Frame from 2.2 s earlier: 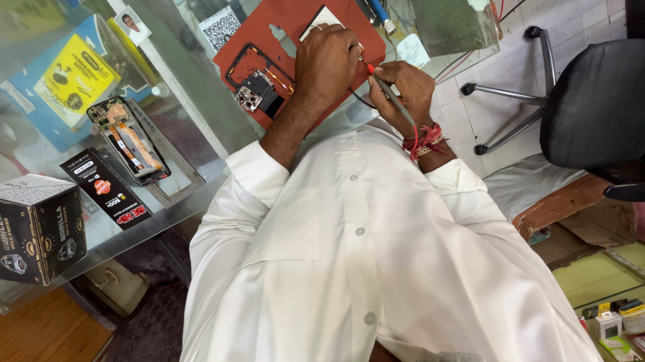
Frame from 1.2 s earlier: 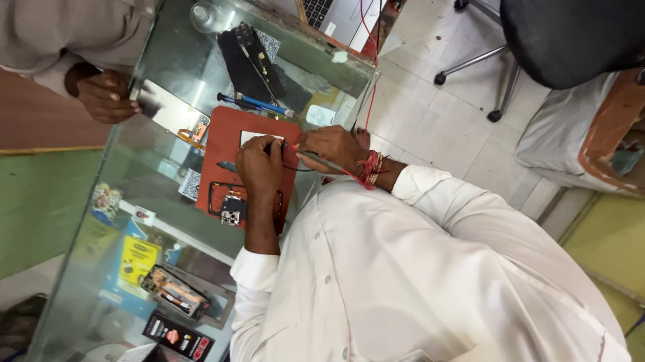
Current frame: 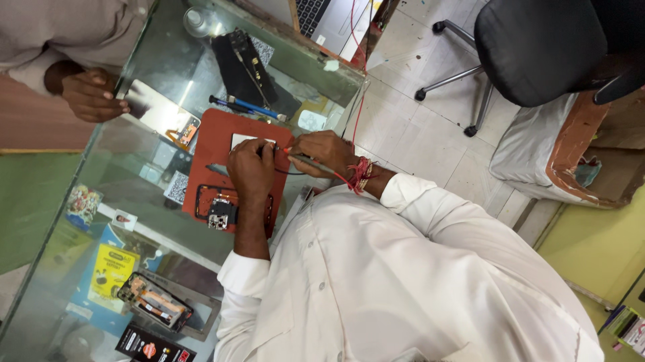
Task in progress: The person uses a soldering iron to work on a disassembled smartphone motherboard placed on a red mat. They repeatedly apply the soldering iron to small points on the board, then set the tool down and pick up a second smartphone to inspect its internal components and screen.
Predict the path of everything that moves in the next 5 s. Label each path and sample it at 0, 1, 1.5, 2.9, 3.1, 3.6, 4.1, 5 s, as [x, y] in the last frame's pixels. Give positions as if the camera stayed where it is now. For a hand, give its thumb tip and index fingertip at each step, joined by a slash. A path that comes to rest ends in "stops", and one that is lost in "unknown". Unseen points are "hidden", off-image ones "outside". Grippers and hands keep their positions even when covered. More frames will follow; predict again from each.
grey probe with red tip and red lead: [310, 161] [301, 169] [289, 173] stops
left hand: [269, 144]/[266, 144] [260, 147]/[258, 151] [255, 149]/[253, 151] stops
right hand: [292, 160]/[291, 154] [281, 164]/[281, 158] [273, 168]/[270, 162] stops

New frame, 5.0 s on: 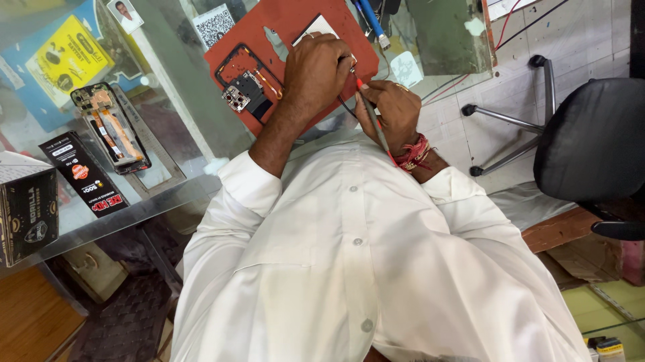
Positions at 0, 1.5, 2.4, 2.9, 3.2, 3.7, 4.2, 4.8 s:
grey probe with red tip and red lead: [371, 112] [372, 114] [373, 114] [386, 110] stops
left hand: [350, 59]/[344, 61] [352, 58]/[345, 60] [354, 58]/[347, 60] [361, 54]/[356, 53] stops
right hand: [358, 94]/[366, 90] [358, 95]/[368, 90] [360, 97]/[367, 88] [373, 91]/[381, 82] stops

